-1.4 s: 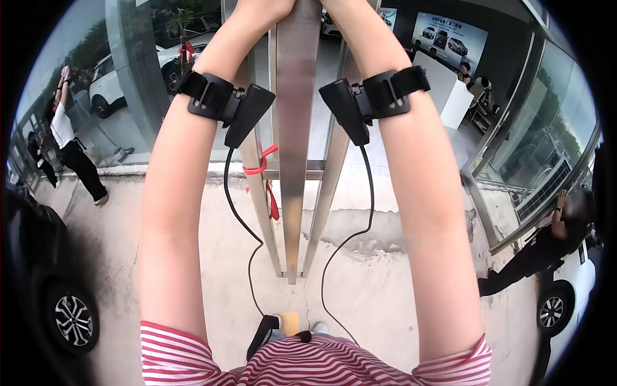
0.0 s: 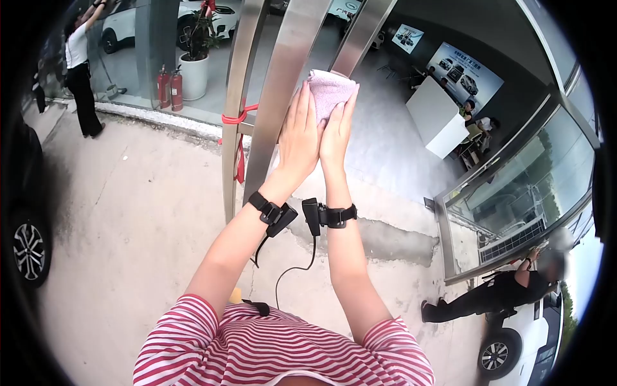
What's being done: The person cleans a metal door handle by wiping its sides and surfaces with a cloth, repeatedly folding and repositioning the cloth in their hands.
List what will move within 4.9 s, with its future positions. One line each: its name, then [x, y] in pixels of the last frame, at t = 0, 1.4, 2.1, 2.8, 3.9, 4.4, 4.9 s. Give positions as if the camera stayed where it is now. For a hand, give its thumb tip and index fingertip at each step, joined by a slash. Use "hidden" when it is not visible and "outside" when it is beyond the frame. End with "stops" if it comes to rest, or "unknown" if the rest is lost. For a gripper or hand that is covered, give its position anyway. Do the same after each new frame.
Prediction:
light purple cloth: [332, 93] [333, 92] outside hidden [331, 91] [331, 134] [218, 214]
left hand: [320, 121]/[311, 89] [332, 121]/[316, 90] [388, 13]/outside outside [323, 127]/[311, 108] [315, 155]/[314, 121] [210, 209]/[216, 189]
right hand: [340, 104]/[357, 86] [319, 99]/[355, 83] outside unknown

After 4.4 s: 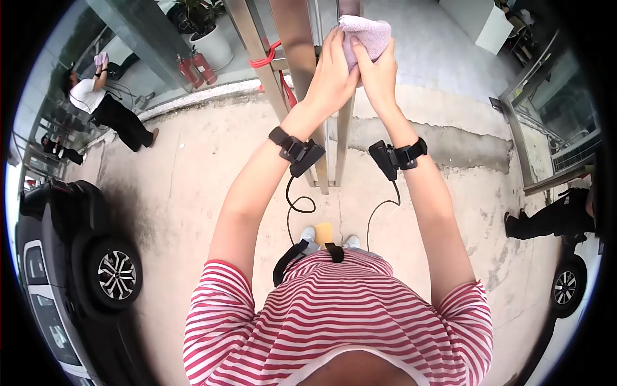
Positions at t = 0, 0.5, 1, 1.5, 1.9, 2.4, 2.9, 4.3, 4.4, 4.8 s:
light purple cloth: [365, 38] [274, 154] [224, 92] [235, 29] [247, 24] [248, 16] outside outside outside outside
left hand: [358, 63]/[341, 29] [264, 152]/[264, 130] [196, 78]/[192, 73] [219, 30]/[214, 17] [249, 37]/[239, 19] [259, 32]/[240, 22] outside outside outside outside
right hand: [352, 40]/[375, 32] [271, 183]/[284, 116] [254, 88]/[256, 71] [223, 50]/[251, 13] [239, 46]/[267, 20] [227, 26]/[263, 6] outside outside outside outside

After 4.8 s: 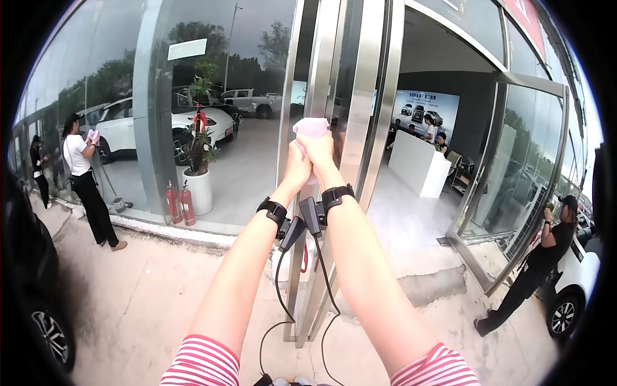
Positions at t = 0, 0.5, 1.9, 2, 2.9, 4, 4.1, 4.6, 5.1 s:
light purple cloth: [311, 129] [303, 192] hidden hidden [341, 260] [334, 225] [332, 230] [330, 231] [322, 269]
left hand: [314, 148]/[300, 139] [303, 210]/[293, 198] unknown
right hand: [297, 138]/[314, 131] [291, 198]/[303, 189] unknown

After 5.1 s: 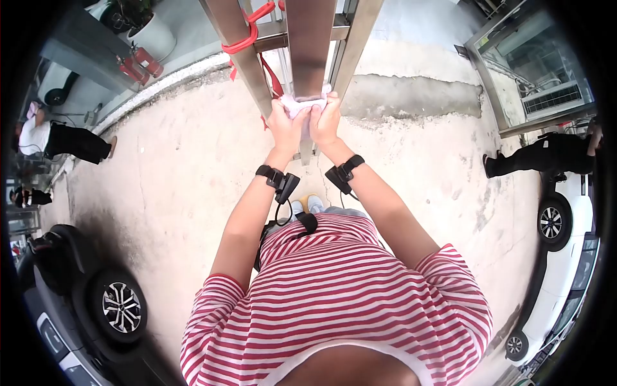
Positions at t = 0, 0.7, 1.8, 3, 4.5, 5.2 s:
light purple cloth: [306, 103] [361, 49] [265, 92] [289, 69] [297, 57] [314, 64]
left hand: [307, 105]/[286, 104] [363, 64]/[349, 59] [253, 103]/[230, 103] [276, 76]/[265, 76] [299, 78]/[280, 82] [316, 78]/[297, 79]
right hand: [309, 103]/[323, 97] [357, 40]/[369, 47] [251, 114]/[275, 114] [279, 82]/[289, 85] [307, 65]/[327, 61] [326, 79]/[334, 58]

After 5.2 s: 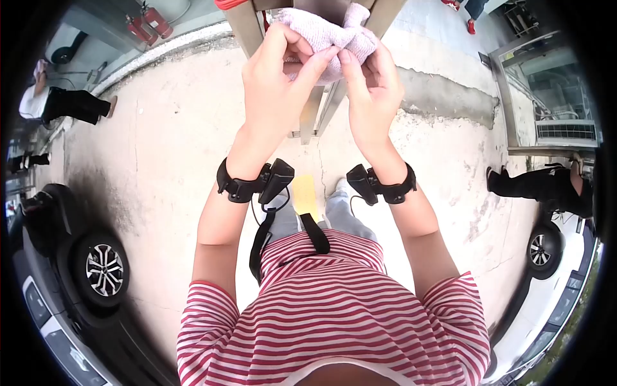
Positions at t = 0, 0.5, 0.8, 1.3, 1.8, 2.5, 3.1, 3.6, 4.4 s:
light purple cloth: [326, 37] [320, 105] [324, 83] [316, 109] [350, 119] [358, 60] [377, 26] [343, 78] [356, 109]
left hand: [325, 53]/[301, 52] [308, 108]/[307, 100] [304, 91]/[296, 75] [299, 115]/[293, 109] [341, 127]/[334, 116] [389, 89]/[353, 58] [396, 60]/[348, 23] [362, 95]/[330, 77] [311, 156]/[300, 130]
right hand: [338, 57]/[352, 33] [321, 110]/[331, 92] [328, 94]/[343, 73] [316, 113]/[327, 98] [358, 129]/[368, 113] [340, 64]/[356, 48] [349, 20]/[379, 9] [328, 77]/[348, 64] [301, 143]/[329, 103]

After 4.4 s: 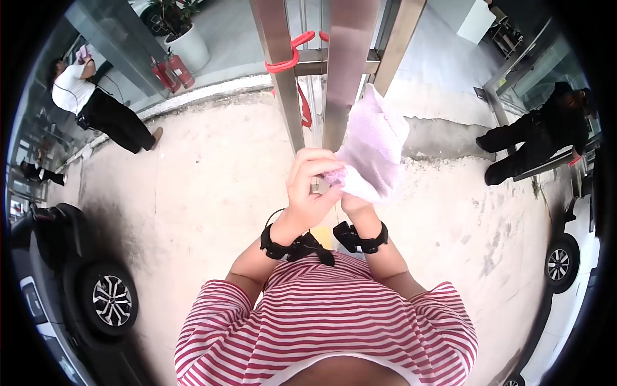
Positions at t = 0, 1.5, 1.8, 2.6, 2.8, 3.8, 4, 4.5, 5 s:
light purple cloth: [371, 147] [281, 108] [286, 100] [288, 109] [289, 107] [297, 124] [293, 126] [290, 148] [323, 184]
left hand: [343, 179]/[336, 159] [268, 96]/[260, 86] [271, 101]/[267, 92] [275, 106]/[290, 100] [271, 105]/[286, 100] [289, 125]/[298, 124] [288, 125]/[296, 123] [281, 164]/[279, 138] [318, 190]/[323, 165]
right hand: [331, 178]/[350, 146] [283, 117]/[311, 94] [273, 98]/[301, 79] [270, 107]/[291, 90] [268, 110]/[289, 93] [279, 126]/[296, 114] [278, 127]/[296, 114] [289, 145]/[307, 128] [324, 189]/[335, 165]

